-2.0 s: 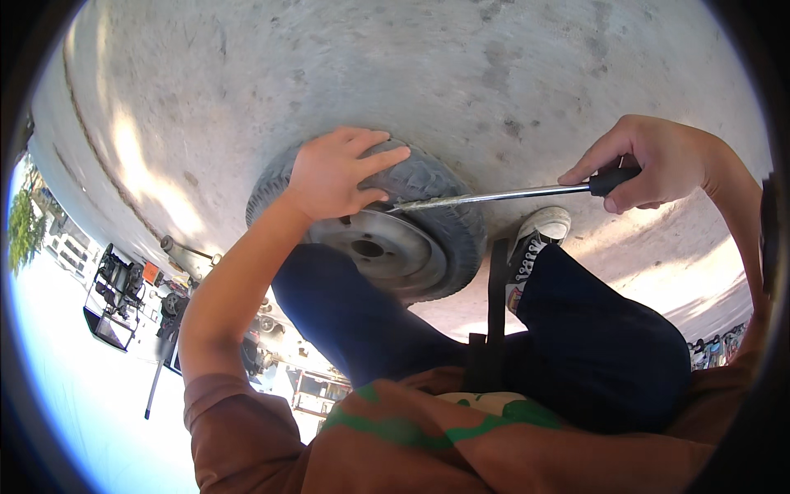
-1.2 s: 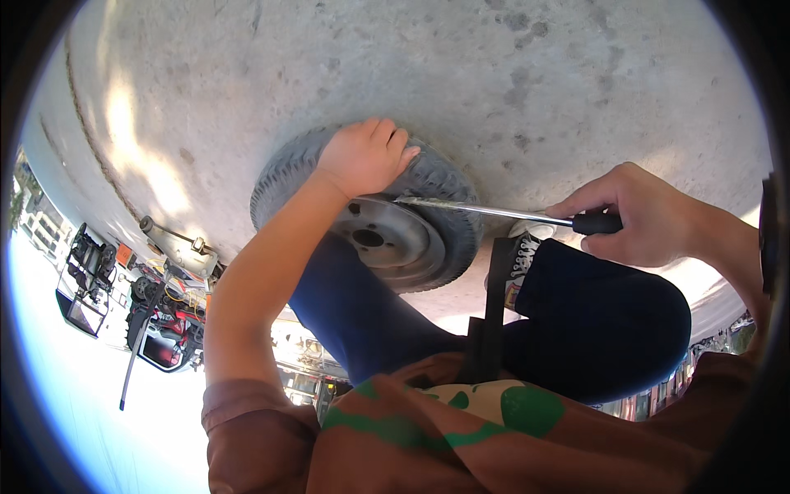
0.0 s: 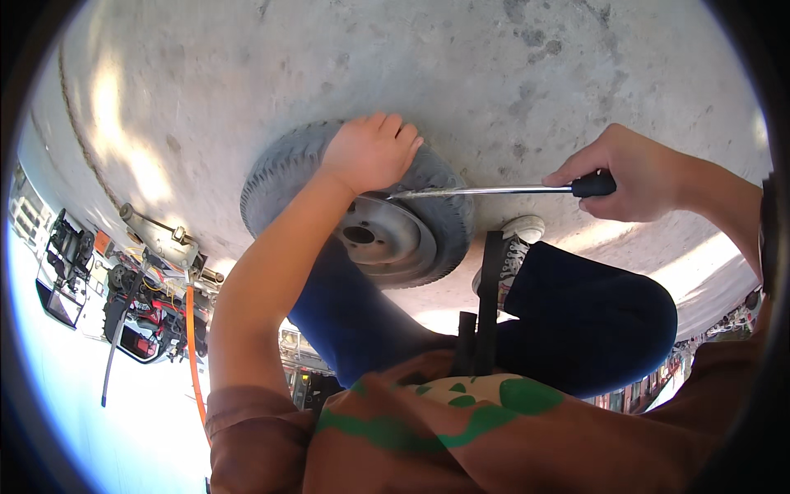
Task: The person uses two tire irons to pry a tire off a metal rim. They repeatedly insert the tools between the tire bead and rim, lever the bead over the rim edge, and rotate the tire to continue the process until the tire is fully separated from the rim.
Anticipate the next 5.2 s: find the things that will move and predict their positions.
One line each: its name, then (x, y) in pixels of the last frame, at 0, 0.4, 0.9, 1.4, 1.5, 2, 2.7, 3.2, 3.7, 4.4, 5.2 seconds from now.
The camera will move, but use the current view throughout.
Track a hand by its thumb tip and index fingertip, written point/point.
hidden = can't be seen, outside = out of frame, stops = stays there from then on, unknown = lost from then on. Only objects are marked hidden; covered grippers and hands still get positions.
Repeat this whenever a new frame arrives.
tire iron with green-black handle: (506, 190) (501, 216) (507, 198) (511, 191) (511, 186) (500, 201) (471, 221) (463, 219) (452, 237) (446, 277) (433, 312)
left hand: (412, 144)/(400, 141) (418, 154)/(401, 141) (407, 167)/(400, 137) (364, 182)/(408, 143) (366, 180)/(408, 144) (381, 178)/(410, 148) (400, 146)/(391, 139) (409, 139)/(393, 139) (410, 138)/(395, 137) (407, 130)/(394, 131) (391, 136)/(382, 140)
right hand: (590, 202)/(555, 189) (578, 240)/(547, 222) (579, 213)/(554, 197) (586, 205)/(562, 191) (589, 198)/(563, 184) (577, 215)/(547, 198) (554, 239)/(526, 213) (547, 258)/(515, 226) (534, 286)/(504, 250) (472, 348)/(484, 348) (437, 354)/(447, 352)

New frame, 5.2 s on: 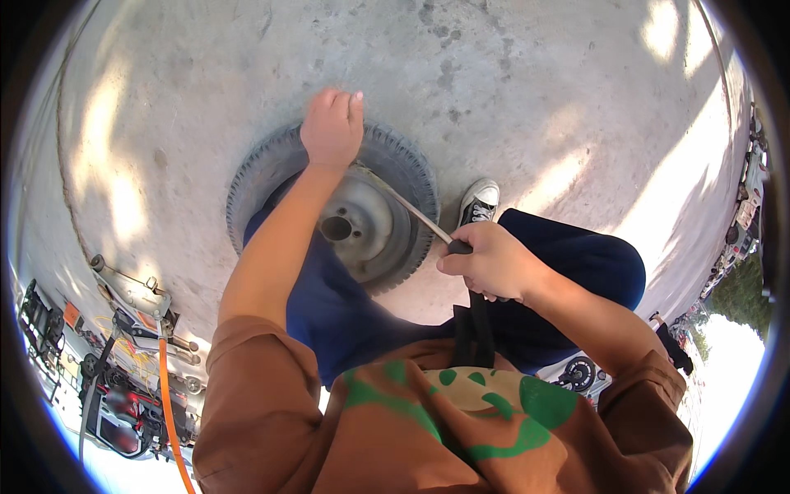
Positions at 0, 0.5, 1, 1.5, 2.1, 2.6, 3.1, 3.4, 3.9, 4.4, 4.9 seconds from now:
worn tire on gray metal rim: (337, 215) (340, 220) (340, 220) (340, 220) (340, 220) (340, 220) (340, 220) (340, 220) (340, 220) (327, 191) (366, 227)
tire iron with green-black handle: (422, 219) (411, 225) (408, 242) (401, 248) (377, 229) (363, 218) (378, 223) (430, 213) (504, 197) (464, 189) (484, 153)
left hand: (358, 100)/(350, 113) (433, 213)/(419, 216) (425, 241)/(416, 242) (417, 255)/(409, 255) (381, 260)/(379, 255) (243, 189)/(221, 172) (329, 246)/(330, 224) (342, 247)/(347, 231) (322, 245)/(321, 230) (220, 238)/(230, 230) (273, 275)/(289, 266)
right hand: (440, 264)/(449, 267) (438, 281)/(444, 286) (423, 309)/(431, 309) (405, 310)/(414, 305) (365, 291)/(374, 279) (343, 267)/(358, 261) (362, 276)/(376, 271) (439, 267)/(447, 258) (552, 202)/(547, 198) (464, 225)/(460, 231) (471, 176)/(468, 187)

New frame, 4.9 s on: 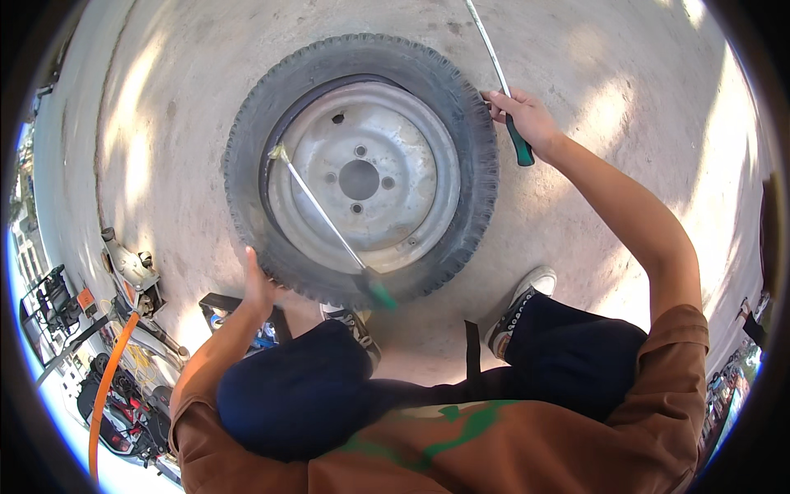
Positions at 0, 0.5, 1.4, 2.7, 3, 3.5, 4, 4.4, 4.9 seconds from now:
worn tire on gray metal rim: (360, 173) (382, 179) (418, 238) (395, 207) (397, 208) (383, 193) (379, 195) (372, 189) (367, 181)
tire iron with green-black handle: (494, 59) (539, 104) (491, 128) (453, 101) (484, 78) (483, 33) (412, 21) (389, 22) (367, 15)
left hand: (249, 245)/(280, 252) (231, 135)/(236, 150) (304, 301)/(313, 321) (341, 165)/(332, 140) (360, 161)/(356, 126) (362, 165)/(356, 113) (365, 154)/(358, 108) (367, 158)/(363, 117) (367, 154)/(363, 118)
right hand: (487, 94)/(489, 112) (541, 152)/(528, 157) (527, 170)/(508, 156) (539, 124)/(507, 111) (596, 54)/(546, 59) outside outside outside outside

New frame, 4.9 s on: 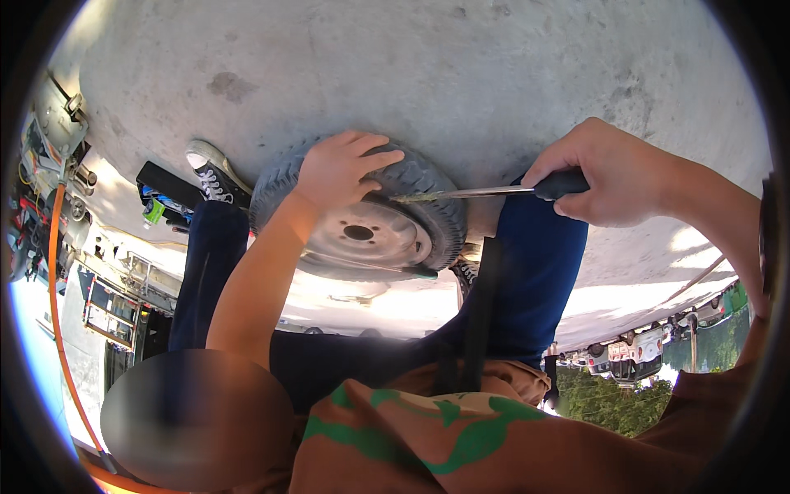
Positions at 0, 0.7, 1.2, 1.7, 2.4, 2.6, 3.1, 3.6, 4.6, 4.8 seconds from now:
worn tire on gray metal rim: (359, 216) (354, 219) (346, 220) (341, 217) (337, 217) (336, 216) (340, 218) (349, 220) (340, 217) (342, 220)
tire iron with green-black handle: (494, 190) (458, 198) (416, 178) (365, 138) (406, 158) (412, 173) (454, 246) (451, 192) (393, 201) (416, 208)
left hand: (374, 185)/(397, 156) (327, 194)/(331, 144) (333, 187)/(341, 142) (337, 185)/(343, 144) (342, 186)/(347, 146) (344, 187)/(348, 144) (346, 183)/(350, 143) (349, 185)/(361, 138) (360, 185)/(371, 142) (362, 183)/(370, 143)
right hand: (569, 201)/(542, 185) (555, 219)/(526, 198) (521, 177)/(486, 160) (433, 104)/(407, 99) (492, 135)/(459, 129) (503, 183)/(473, 166) (525, 320)/(501, 276) (546, 211)/(506, 189) (480, 224)/(453, 201) (510, 249)/(486, 218)

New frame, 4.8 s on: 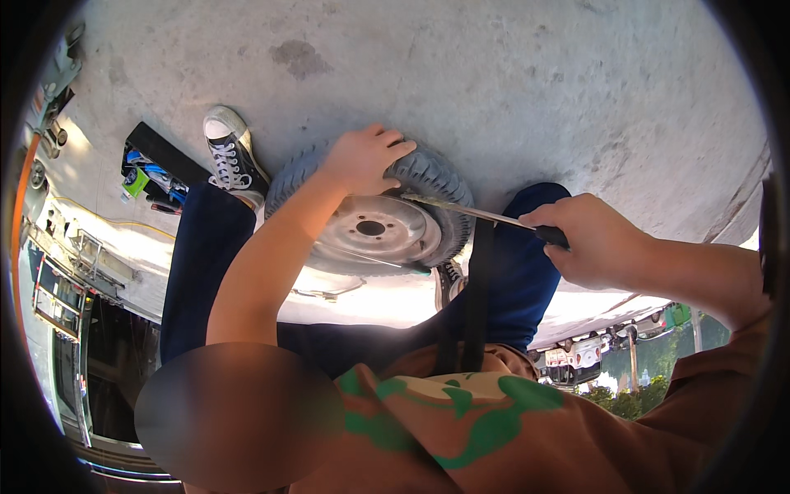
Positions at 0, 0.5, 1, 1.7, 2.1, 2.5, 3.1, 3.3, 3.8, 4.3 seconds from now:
worn tire on gray metal rim: (370, 214) (374, 221) (365, 198) (371, 194) (370, 191) (370, 198) (375, 194) (370, 233) (336, 398) (315, 396)
tire iron with green-black handle: (484, 215) (503, 159) (471, 93) (485, 12) stops
tire iron with green-black handle: (370, 258) (370, 258) (370, 258) (397, 248) (446, 189) (447, 221) stops
left hand: (393, 182)/(409, 147) (275, 143)/(279, 136) (252, 207)/(252, 202) (253, 189)/(260, 187) (251, 184)/(254, 182) (251, 182)/(261, 179) (244, 196)/(259, 179) (238, 217)/(248, 192) (169, 313)/(167, 268) (173, 327)/(187, 278)
right hand: (557, 251)/(535, 229) (566, 224)/(564, 205) (506, 158)/(511, 149) (431, 243)/(434, 237) (477, 179)/(484, 173) (478, 182)/(473, 182) (507, 197)/(502, 199) (518, 316)/(552, 274) (373, 359)/(391, 396) (387, 348)/(372, 399)

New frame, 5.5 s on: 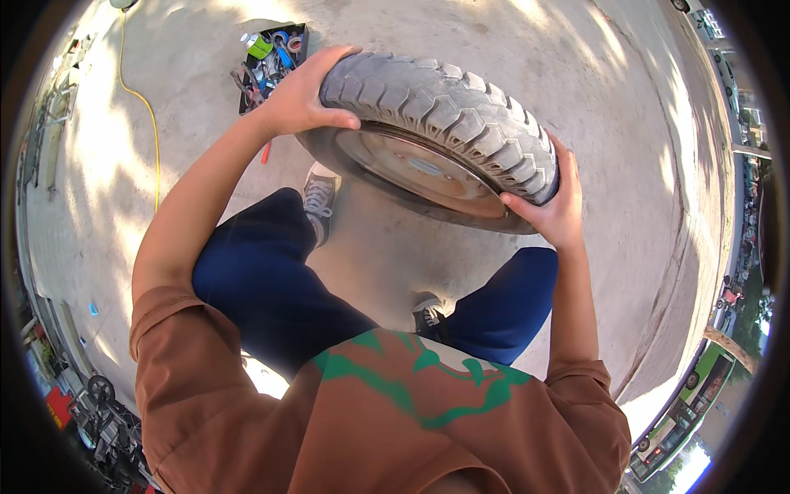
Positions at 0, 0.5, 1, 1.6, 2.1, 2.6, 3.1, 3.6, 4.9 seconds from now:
worn tire on gray metal rim: (427, 144) (440, 138) (432, 203) (391, 223) (388, 220) (395, 195) (399, 193) (393, 185) (403, 166)
tire iron with green-black handle: (463, 178) (463, 178) (463, 178) (463, 178) (463, 178) (463, 178) (463, 178) (463, 178) (504, 144)
tire iron with green-black handle: (495, 156) (495, 156) (495, 156) (495, 156) (495, 156) (495, 156) (505, 148) (410, 85) (415, 197)
left hand: (354, 114)/(352, 53) (364, 105)/(362, 43) (364, 162)/(354, 124) (310, 205)/(298, 196) (309, 200)/(299, 192) (361, 130)/(340, 112) (334, 163)/(320, 135) (345, 166)/(334, 129) (358, 108)/(346, 96)
right hand: (501, 196)/(546, 132) (517, 187)/(562, 135) (493, 191)/(506, 153) (421, 141)/(428, 124) (454, 230)/(476, 223) (495, 239)/(505, 234) (540, 218)/(544, 214) (508, 107)/(503, 91) (502, 173)/(507, 167)

